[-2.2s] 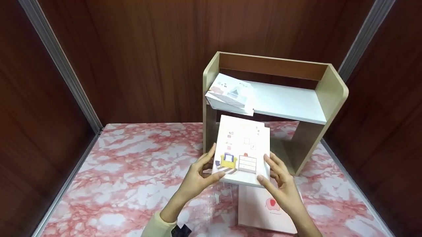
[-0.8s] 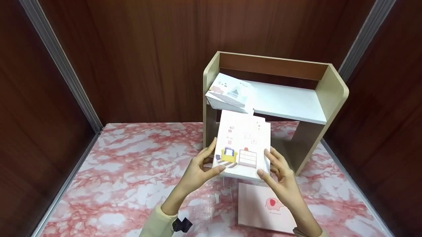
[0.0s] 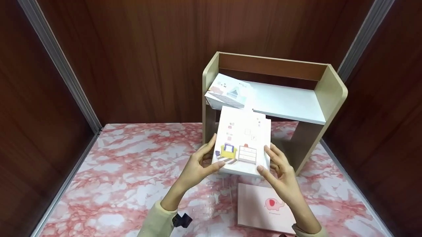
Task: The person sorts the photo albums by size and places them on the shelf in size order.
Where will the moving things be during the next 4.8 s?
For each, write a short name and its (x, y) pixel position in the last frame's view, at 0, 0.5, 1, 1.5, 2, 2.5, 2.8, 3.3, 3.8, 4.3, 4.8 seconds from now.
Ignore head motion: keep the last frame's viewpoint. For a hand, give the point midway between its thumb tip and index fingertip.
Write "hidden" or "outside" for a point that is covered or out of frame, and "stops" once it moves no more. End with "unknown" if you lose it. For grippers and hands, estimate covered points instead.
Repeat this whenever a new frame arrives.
stack of white photo albums with yellow sofa cover: (242, 140) (242, 138) (243, 136) (245, 133) (245, 131) (246, 129) (246, 128) (246, 126) (246, 124) stops
left hand: (223, 146) (222, 145) (223, 142) (225, 139) (225, 137) (226, 135) (226, 133) (226, 130) stops
right hand: (265, 155) (265, 154) (265, 151) (267, 149) (267, 147) (268, 144) (267, 143) stops

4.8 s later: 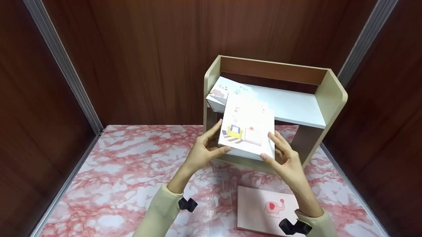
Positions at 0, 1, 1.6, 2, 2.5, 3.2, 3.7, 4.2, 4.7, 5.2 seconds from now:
stack of white photo albums with yellow sofa cover: (248, 124) (248, 122) (247, 121) (247, 121) (247, 120) (248, 119) (248, 118) (249, 117) stops
left hand: (228, 132) (228, 128) (229, 128) (229, 126) (230, 125) (231, 124) (231, 123) (232, 122) stops
right hand: (268, 143) (267, 142) (266, 142) (267, 141) (267, 140) (268, 137) (268, 136) (268, 135) stops

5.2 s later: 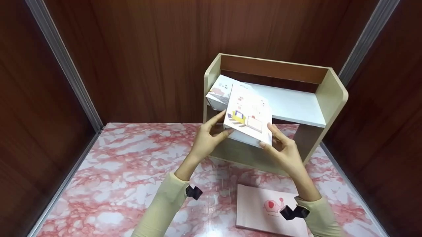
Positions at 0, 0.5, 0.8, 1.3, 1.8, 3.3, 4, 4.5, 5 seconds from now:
left hand: (232, 119) (233, 118) (233, 117) (233, 117) (234, 115) (235, 114) stops

